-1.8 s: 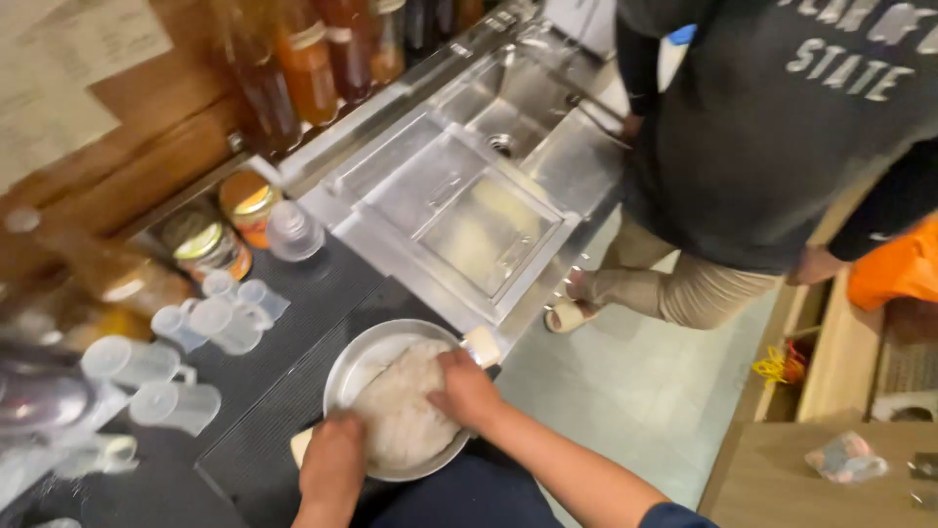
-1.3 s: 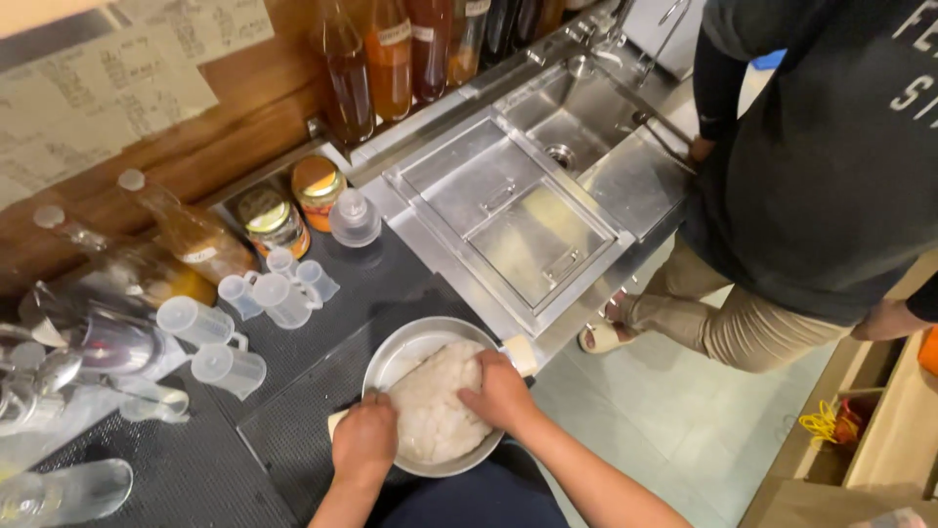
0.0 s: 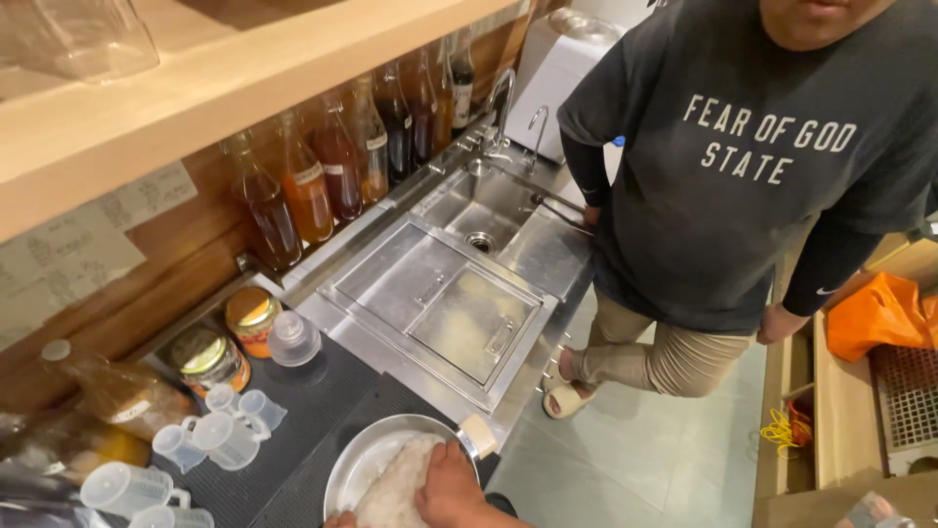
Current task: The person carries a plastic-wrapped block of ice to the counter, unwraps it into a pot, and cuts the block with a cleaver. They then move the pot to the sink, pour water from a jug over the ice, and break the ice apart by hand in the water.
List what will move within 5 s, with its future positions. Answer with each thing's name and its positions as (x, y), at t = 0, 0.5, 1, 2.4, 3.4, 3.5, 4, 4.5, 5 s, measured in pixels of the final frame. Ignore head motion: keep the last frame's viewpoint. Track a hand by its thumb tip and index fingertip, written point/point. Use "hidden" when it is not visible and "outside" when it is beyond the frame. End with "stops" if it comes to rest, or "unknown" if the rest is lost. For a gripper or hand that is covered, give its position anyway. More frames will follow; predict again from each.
block of ice: (399, 490) (400, 479) (404, 502) (411, 518) (404, 517) (404, 517) (408, 523) (405, 507) (404, 511)

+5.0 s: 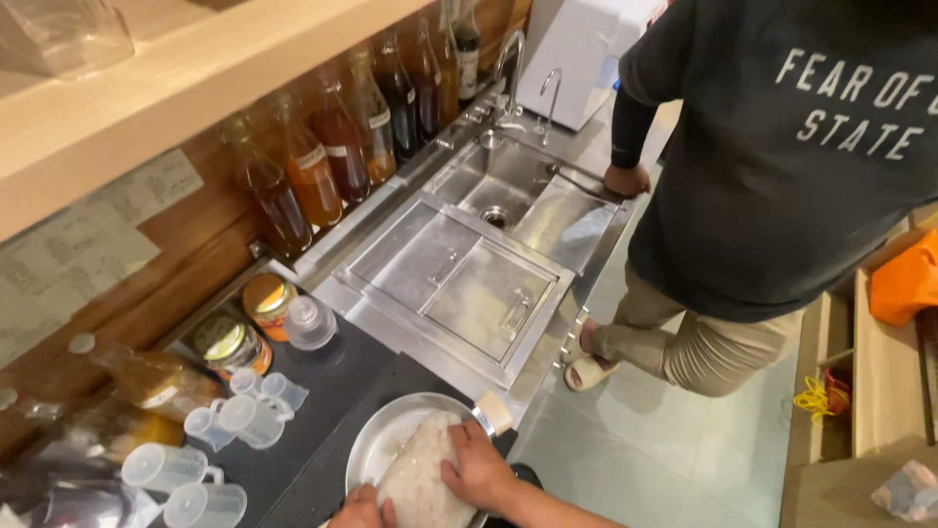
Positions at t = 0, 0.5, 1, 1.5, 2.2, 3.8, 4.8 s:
block of ice: (425, 474) (425, 475) (424, 474) (424, 474) (441, 482) (451, 521) hidden
black tongs: (585, 183) (585, 183) (585, 183) (585, 183) (585, 183) hidden outside
left hand: (390, 503)/(373, 484) (390, 503)/(369, 482) (388, 503)/(370, 491) (388, 501)/(372, 487) (401, 510)/(389, 503) outside outside
right hand: (444, 465)/(449, 429) (446, 466)/(452, 429) (444, 465)/(450, 429) (447, 465)/(452, 429) (475, 436)/(473, 415) unknown

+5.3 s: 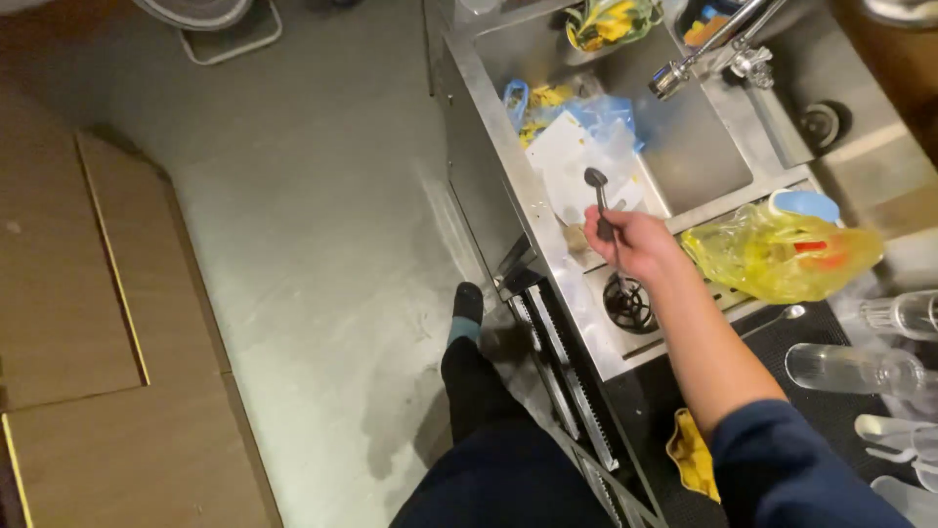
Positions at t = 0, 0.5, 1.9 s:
black tongs: (602, 210) (550, 203) (550, 203)
right hand: (606, 211)/(592, 212) (567, 169)/(576, 166) (533, 211)/(542, 213)

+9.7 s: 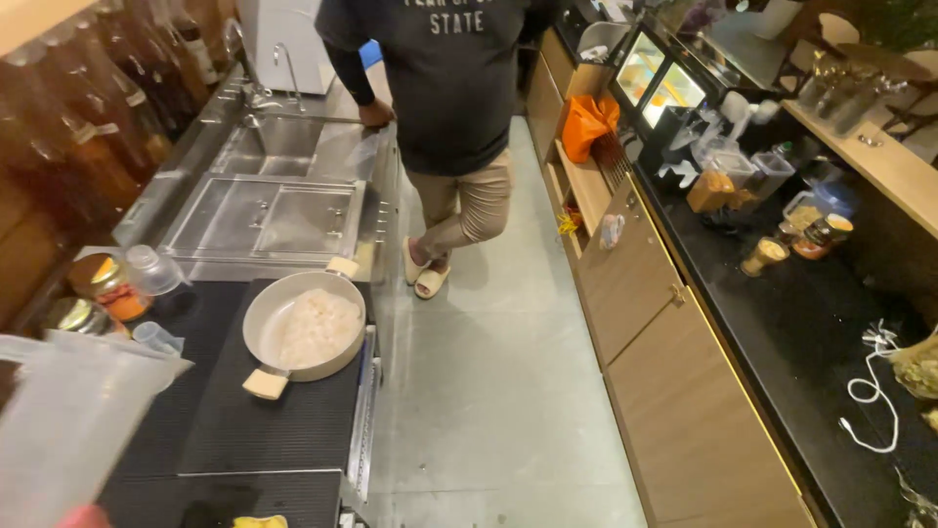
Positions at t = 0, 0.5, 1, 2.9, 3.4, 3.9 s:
pot with cream handles: (305, 326) (305, 326) (305, 326) (305, 326) (282, 352) (274, 314)
block of ice: (318, 327) (318, 327) (318, 327) (318, 327) (285, 350) (278, 312)

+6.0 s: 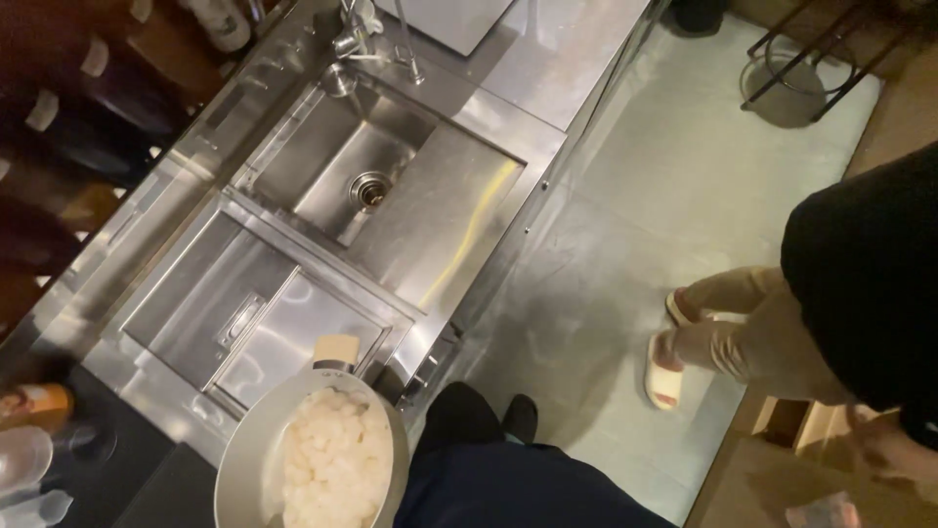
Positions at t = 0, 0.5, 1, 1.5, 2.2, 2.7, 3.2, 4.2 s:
pot with cream handles: hidden (381, 229) (430, 144) (435, 121) (435, 95) stops
block of ice: hidden (402, 240) (443, 151) (443, 131) (445, 109) stops
blue cloth: outside outside outside outside outside (586, 48) (525, 63) (545, 111)

